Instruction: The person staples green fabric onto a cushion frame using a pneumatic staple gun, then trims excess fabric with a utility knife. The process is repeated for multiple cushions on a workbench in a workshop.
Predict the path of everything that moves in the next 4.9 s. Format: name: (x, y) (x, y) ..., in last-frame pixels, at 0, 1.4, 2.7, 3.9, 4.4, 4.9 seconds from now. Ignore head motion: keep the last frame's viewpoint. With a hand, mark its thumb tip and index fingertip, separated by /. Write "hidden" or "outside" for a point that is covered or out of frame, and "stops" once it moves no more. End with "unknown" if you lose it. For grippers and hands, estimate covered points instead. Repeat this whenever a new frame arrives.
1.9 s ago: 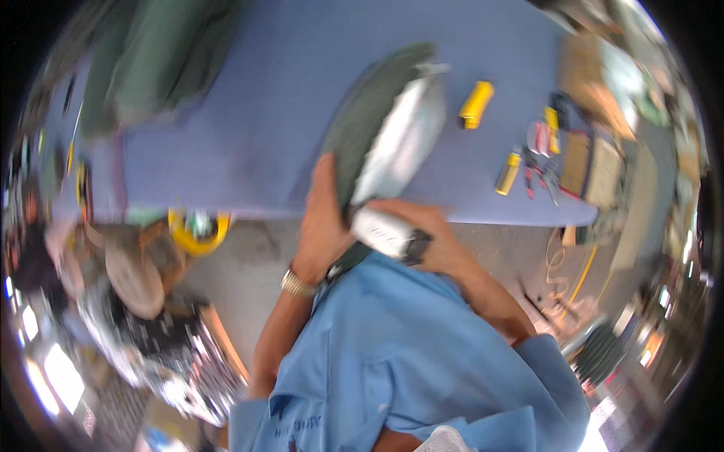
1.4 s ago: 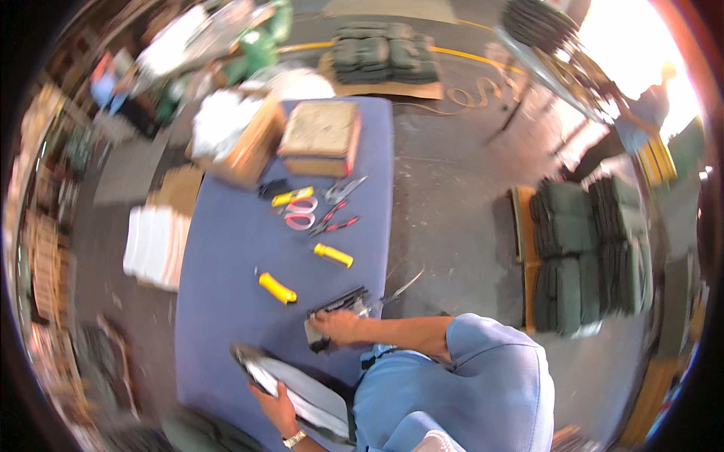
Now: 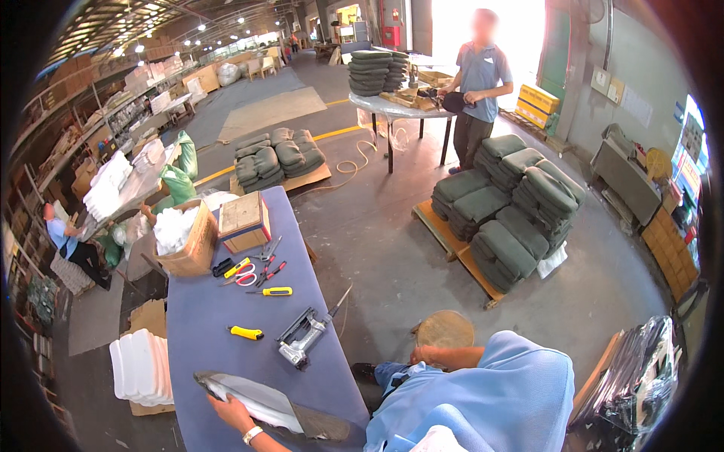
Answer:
green cushion with white and gray backing: (269, 408) (276, 385) (268, 395) (268, 416) (262, 406) (257, 402)
yellow-handled screwdriver: (275, 292) (275, 292) (275, 292) (275, 282) (428, 51) outside
left hand: (228, 395)/(208, 394) (246, 368)/(218, 368) (276, 425)/(276, 413) (297, 442)/outside (295, 441)/(283, 450) (287, 434)/(280, 440)
right hand: (412, 363)/(409, 363) (294, 410)/(301, 396) (279, 415)/(297, 415) (285, 284)/(286, 276) (422, 25)/(420, 34) outside

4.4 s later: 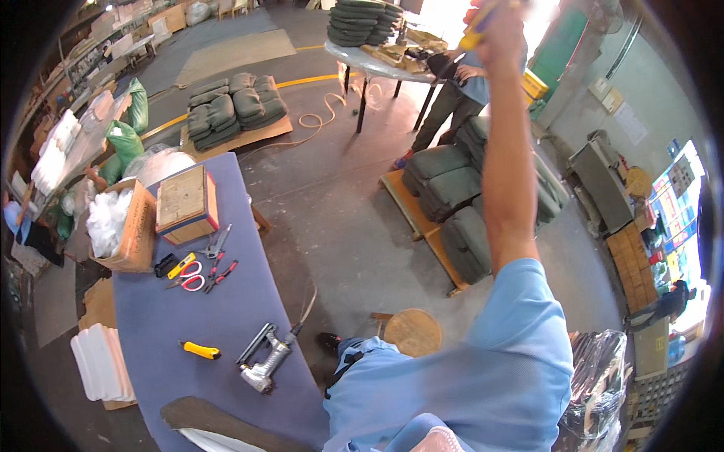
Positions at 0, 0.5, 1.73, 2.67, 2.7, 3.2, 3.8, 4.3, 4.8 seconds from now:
green cushion with white and gray backing: (232, 435) (227, 435) (238, 436) (242, 434) (245, 435) (249, 433) (240, 446) (248, 438) (248, 438)
yellow-handled screwdriver: (480, 25) hidden (265, 321) (210, 320) stops
left hand: outside outside outside (302, 446)/outside (310, 445)/outside (322, 432)/(275, 443) outside outside/(263, 442) outside

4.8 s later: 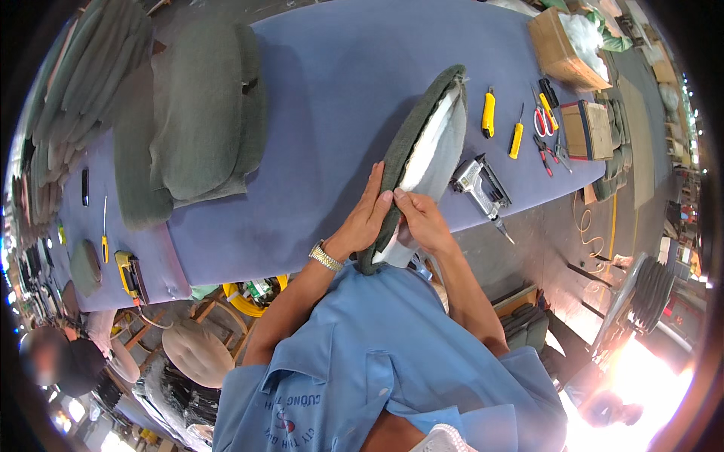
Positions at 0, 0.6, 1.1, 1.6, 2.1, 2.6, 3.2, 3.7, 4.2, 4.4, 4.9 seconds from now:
silver pneumatic staple gun: (481, 186) (481, 186) (502, 187) (449, 226) (447, 231) (449, 238) (446, 238) (447, 243) (440, 245) (443, 249) (437, 257)
left hand: (388, 195)/(378, 167) (397, 216)/(370, 172) (407, 214)/(380, 174) (408, 221)/(383, 176) (404, 230)/(384, 179) (402, 231)/(384, 175) (414, 241)/(390, 169) (410, 237)/(385, 184) (407, 242)/(383, 187) (405, 242)/(383, 185) (404, 250)/(386, 188)
right hand: (396, 191)/(393, 216) (484, 192)/(490, 173) (492, 198)/(498, 180) (445, 243)/(441, 202) (440, 249)/(432, 209) (443, 254)/(436, 212) (437, 252)/(433, 214) (438, 253)/(436, 219) (430, 264)/(428, 221) (432, 265)/(432, 224) (433, 273)/(428, 230)

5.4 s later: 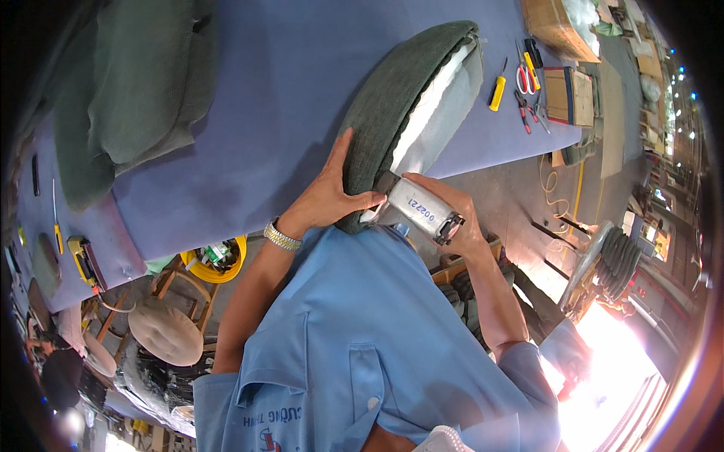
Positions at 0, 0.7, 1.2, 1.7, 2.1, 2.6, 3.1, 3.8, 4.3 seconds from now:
green cushion with white and gray backing: (409, 113) (407, 113) (410, 115) (408, 117) (407, 114) (400, 114) (402, 116) (396, 121) (400, 124)
silver pneumatic staple gun: (422, 207) (414, 218) (419, 223) (415, 227) (406, 216) (397, 209) (402, 213) (399, 216) (415, 223)
left hand: (377, 202)/(349, 128) (374, 207)/(353, 137) (371, 210)/(347, 142) (369, 212)/(350, 147) (364, 211)/(340, 145) (344, 211)/(326, 161) (351, 218)/(342, 169) (357, 217)/(330, 165) (372, 219)/(355, 169)
right hand: (413, 224)/(411, 175) (406, 233)/(402, 185) (407, 232)/(408, 190) (406, 241)/(402, 193) (401, 233)/(395, 185) (391, 224)/(386, 178) (396, 230)/(388, 182) (392, 230)/(385, 186) (414, 237)/(405, 193)

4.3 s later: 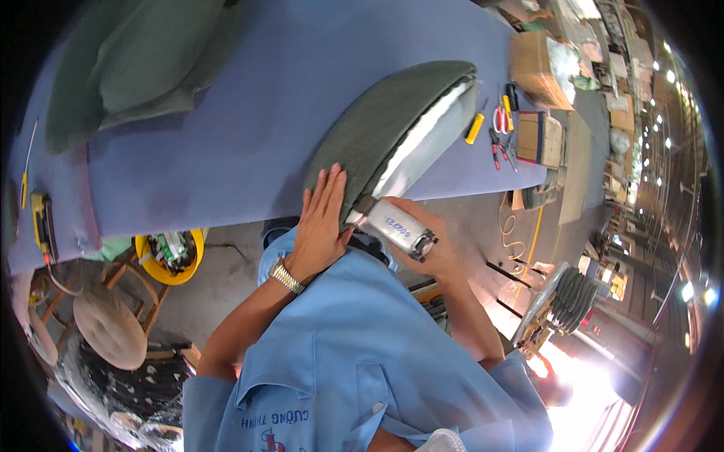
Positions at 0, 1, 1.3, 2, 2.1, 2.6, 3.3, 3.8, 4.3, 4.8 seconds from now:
green cushion with white and gray backing: (390, 136) (375, 142) (375, 137) (379, 129) (370, 115) (348, 106) (394, 114) (358, 105) (379, 98) (379, 100)
silver pneumatic staple gun: (396, 227) (449, 152) stops
yellow utility knife with black tail: (459, 98) (459, 98) (459, 98) (459, 98) (459, 98) (459, 98) (459, 98) (431, 82) (436, 59) (459, 33)
left hand: (347, 226)/(341, 170) (330, 228)/(310, 195) (312, 207)/(298, 169) (346, 20)/(347, 10) (338, 86)/(347, 69) (329, 123)/(333, 110) (373, 47)/(359, 19) (353, 20)/(332, 12) (379, 12)/(363, 12) (370, 10)/(361, 17)
right hand: (391, 244)/(388, 199) (456, 92)/(450, 88) (426, 76)/(417, 66) (410, 228)/(399, 199) (390, 222)/(383, 193) (370, 184)/(366, 176) (454, 118)/(459, 103) (441, 96)/(443, 86) (436, 76)/(441, 69) (432, 16)/(422, 12)

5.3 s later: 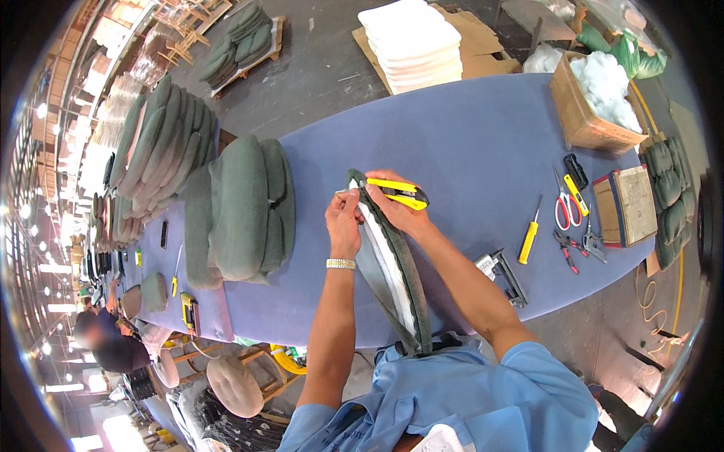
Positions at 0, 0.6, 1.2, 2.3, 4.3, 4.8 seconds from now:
green cushion with white and gray backing: (390, 267) (392, 268) (390, 269) (394, 266) (399, 261) (412, 268)
yellow utility knife with black tail: (397, 192) (396, 206) (396, 213) (434, 264) (469, 330) (470, 329)
left hand: (354, 189)/(355, 197) (352, 189)/(351, 196) (350, 191)/(348, 200) (365, 169)/(358, 182) (437, 252)/(418, 260) (440, 257)/(431, 268)
right hand: (371, 186)/(369, 176) (372, 195)/(372, 183) (374, 198)/(374, 187) (408, 250)/(410, 238) (445, 313)/(450, 301) (447, 311)/(453, 300)

